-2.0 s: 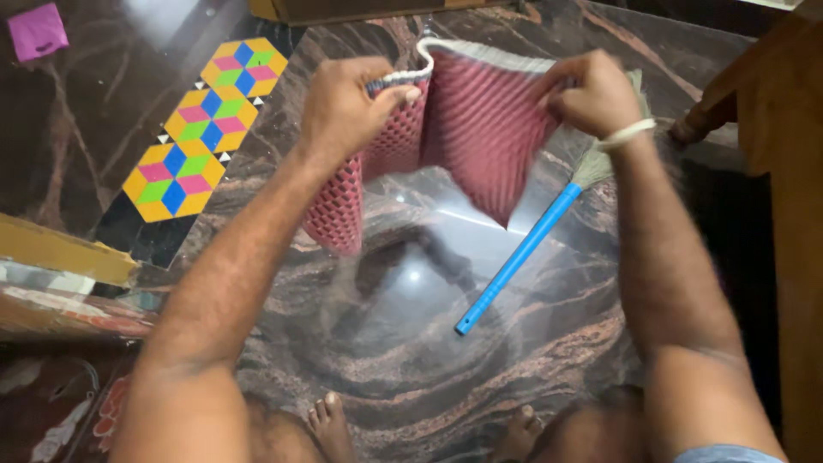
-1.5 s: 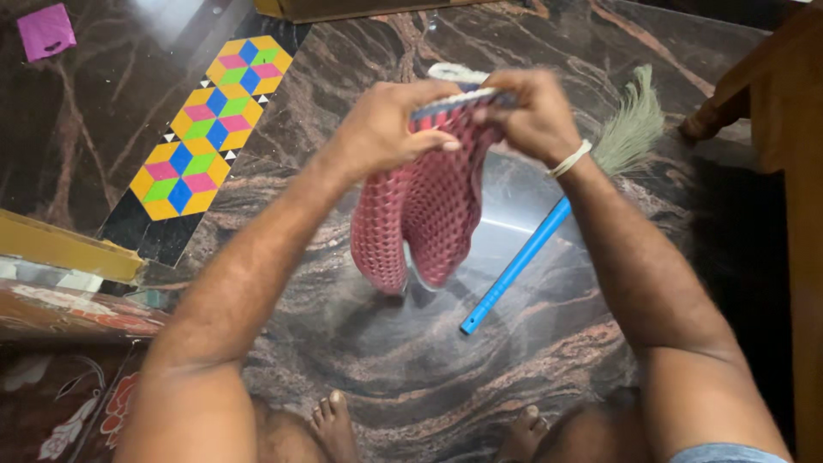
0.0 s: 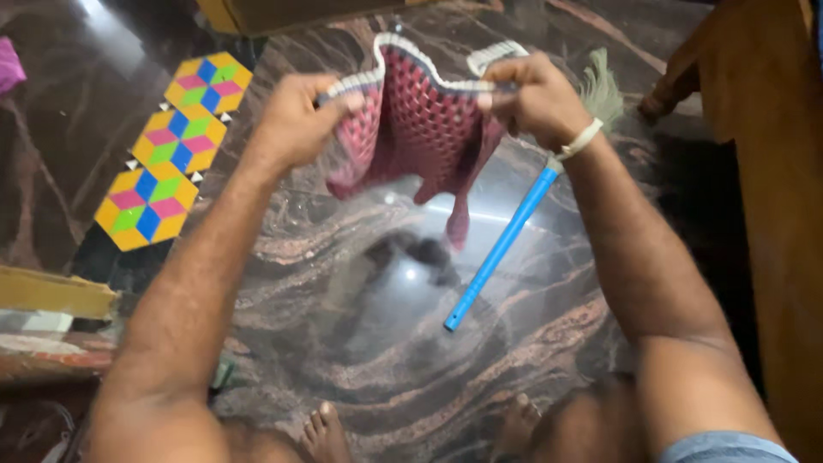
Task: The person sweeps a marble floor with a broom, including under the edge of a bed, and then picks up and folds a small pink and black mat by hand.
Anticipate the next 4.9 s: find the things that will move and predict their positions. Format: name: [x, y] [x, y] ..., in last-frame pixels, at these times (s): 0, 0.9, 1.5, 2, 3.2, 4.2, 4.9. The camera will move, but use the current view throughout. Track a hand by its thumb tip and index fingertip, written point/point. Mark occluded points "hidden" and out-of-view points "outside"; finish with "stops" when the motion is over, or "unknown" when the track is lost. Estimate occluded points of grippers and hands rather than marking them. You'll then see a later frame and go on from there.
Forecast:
pink and black woven mat: [418, 126] [430, 142] [431, 171] [434, 169] [402, 145] [421, 133] [433, 131]
left hand: [360, 100]/[357, 106] [270, 48]/[262, 55] [363, 65]/[376, 53] [443, 122]/[449, 117] [317, 83]/[314, 90] [400, 105]/[395, 50] [422, 110]/[418, 96]
right hand: [479, 102]/[482, 104] [573, 64]/[558, 59] [560, 59]/[558, 89] [467, 109]/[458, 115] [482, 101]/[492, 110] [460, 100]/[476, 49] [459, 122]/[464, 69]

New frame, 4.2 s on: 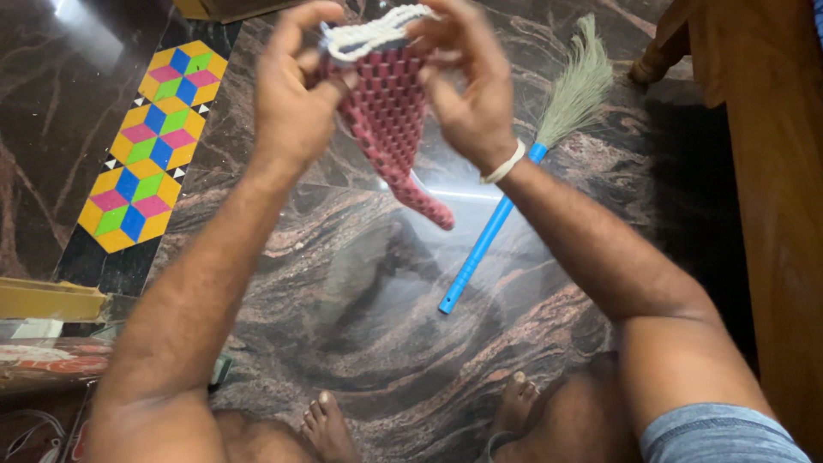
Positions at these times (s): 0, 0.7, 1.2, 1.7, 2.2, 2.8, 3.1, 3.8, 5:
pink and black woven mat: [383, 109] [396, 106] [319, 83] [442, 30] hidden hidden hidden hidden hidden
grass broom with blue handle: [532, 159] [532, 159] [532, 159] [532, 159] [532, 159] [523, 161] [533, 102] [483, 157] [412, 81]
left hand: [357, 79]/[342, 17] [380, 84]/[376, 67] outside/[225, 8] [319, 90]/[323, 93] [394, 200]/[397, 194] [460, 284]/[453, 265] [492, 255]/[481, 240] [488, 319]/[474, 318] [456, 289]/[444, 256]
right hand: [422, 67]/[431, 6] [421, 93]/[423, 31] [395, 148]/[389, 112] [484, 19]/[474, 1] [761, 68]/[786, 46] [496, 137]/[514, 101] [483, 188]/[497, 188] [477, 249]/[488, 241] [459, 186]/[449, 157]

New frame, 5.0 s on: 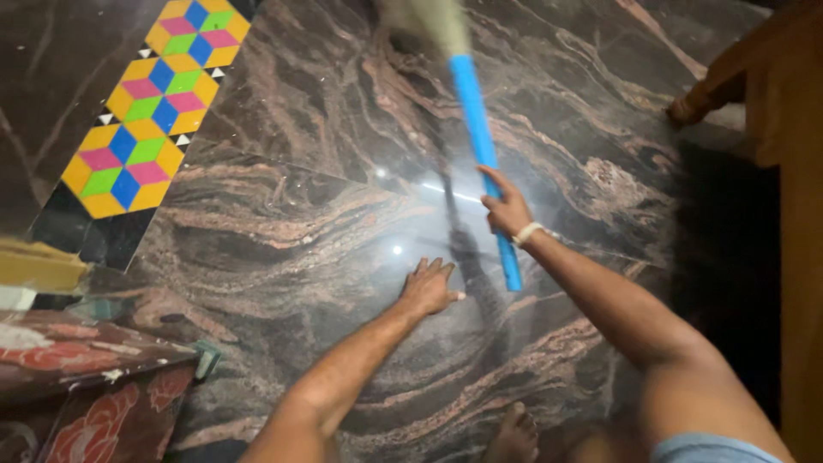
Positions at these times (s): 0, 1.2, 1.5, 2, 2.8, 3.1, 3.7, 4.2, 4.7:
grass broom with blue handle: [468, 87] [560, 110] [410, 119] [519, 147] [456, 179] [475, 241] [314, 155] [514, 231] [398, 125]
left hand: [457, 305]/[451, 267] [441, 250]/[442, 243] [425, 237]/[427, 236] [431, 251]/[436, 252] [460, 268]/[449, 236] [433, 302]/[424, 277] [312, 233]/[283, 212] [471, 277]/[465, 257] [404, 207]/[398, 197]
right hand: [484, 201]/[480, 168] [510, 172]/[525, 154] [438, 204]/[443, 176] [491, 230]/[511, 205] [434, 307]/[439, 288] [438, 375]/[430, 362] [433, 347]/[415, 334] [447, 379]/[431, 344] [411, 293]/[411, 272]

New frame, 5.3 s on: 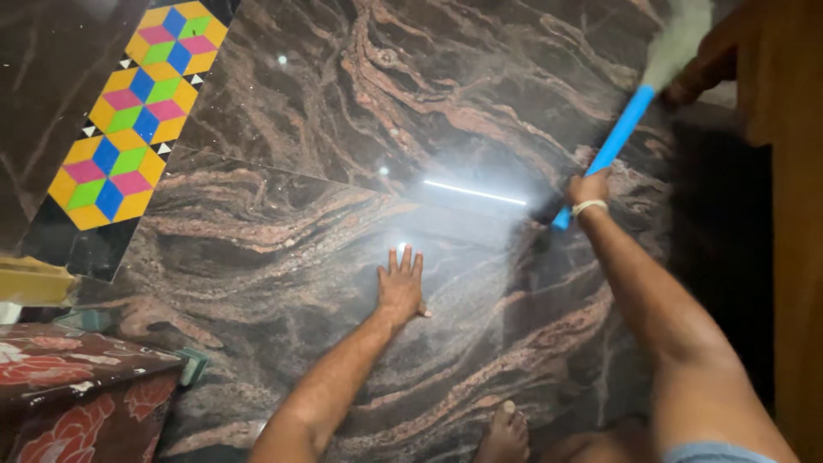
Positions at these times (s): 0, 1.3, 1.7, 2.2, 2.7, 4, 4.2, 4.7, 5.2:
grass broom with blue handle: [635, 108] [411, 82] [401, 118] [469, 110] [316, 187] [217, 180] [259, 156] [363, 193] [425, 228]
left hand: [429, 318]/[418, 252] [416, 274]/[391, 240] [390, 242]/[367, 229] [372, 239]/[364, 232] [335, 243]/[342, 240] [239, 211]/[208, 175] [292, 188]/[252, 169] [395, 233]/[368, 216] [439, 284]/[427, 251]
right hand: [579, 172]/[605, 159] [459, 210]/[469, 171] [415, 231]/[434, 194] [500, 266]/[505, 268] [383, 317]/[389, 315] [407, 346]/[394, 332] [388, 329]/[378, 298] [419, 247]/[403, 239] [488, 252]/[479, 245]

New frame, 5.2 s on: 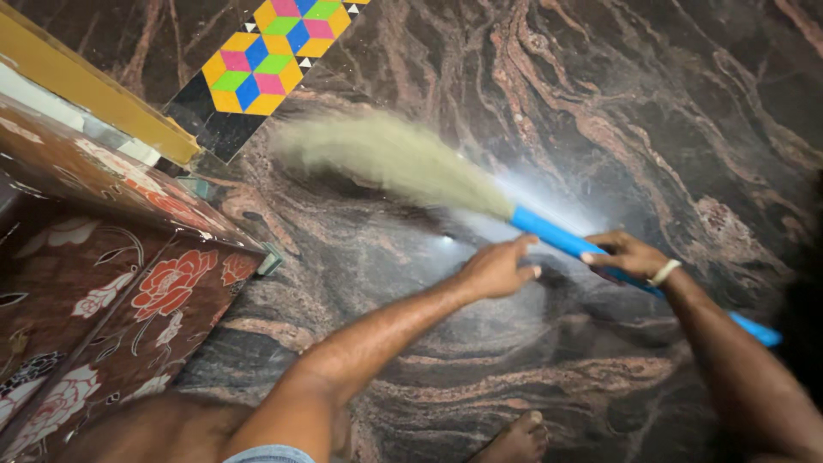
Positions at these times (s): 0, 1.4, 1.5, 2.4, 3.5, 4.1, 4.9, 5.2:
grass broom with blue handle: [527, 221] [378, 218] [385, 200] [383, 199] [350, 213] [402, 197] [414, 205] [442, 194]
left hand: [534, 273]/[530, 241] [509, 305]/[496, 292] [505, 302]/[487, 288] [510, 298]/[492, 280] [516, 307]/[501, 289] [507, 306]/[487, 285] [513, 312]/[515, 294] [520, 309]/[519, 292]
right hand: [584, 262]/[573, 255] [423, 242]/[415, 214] [429, 236]/[425, 207] [434, 231]/[419, 197] [405, 241]/[395, 205] [450, 247]/[444, 209] [459, 240]/[451, 209] [488, 235]/[482, 200]

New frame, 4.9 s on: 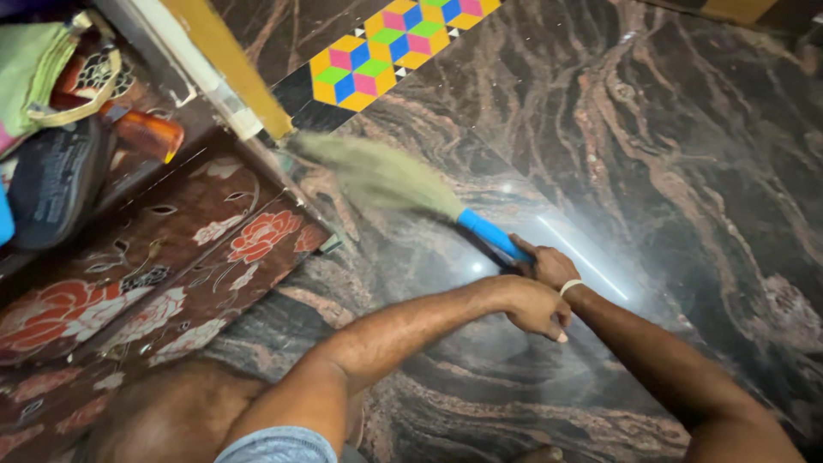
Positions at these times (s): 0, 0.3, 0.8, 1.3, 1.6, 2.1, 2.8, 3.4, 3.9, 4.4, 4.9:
grass broom with blue handle: [476, 225] [505, 220] [643, 204] [521, 220] [379, 168] [417, 73] [505, 97] [603, 200] [432, 93] [550, 216] [400, 111]
left hand: [562, 344]/[565, 328] [570, 343]/[568, 328] [629, 347]/[602, 333] [440, 305]/[443, 257] [312, 260]/[302, 219] [382, 191]/[363, 152] [487, 161]/[477, 148] [536, 269]/[532, 235] [428, 174]/[410, 147] [476, 313]/[476, 273] [401, 214]/[381, 191]
right hand: [514, 267]/[510, 236] [544, 267]/[544, 232] [610, 263]/[628, 251] [514, 263]/[505, 271] [525, 265]/[518, 268] [535, 299]/[528, 302] [538, 315]/[528, 316] [536, 317]/[528, 315] [535, 327]/[526, 325] [527, 323]/[521, 320] [516, 325]/[512, 321]

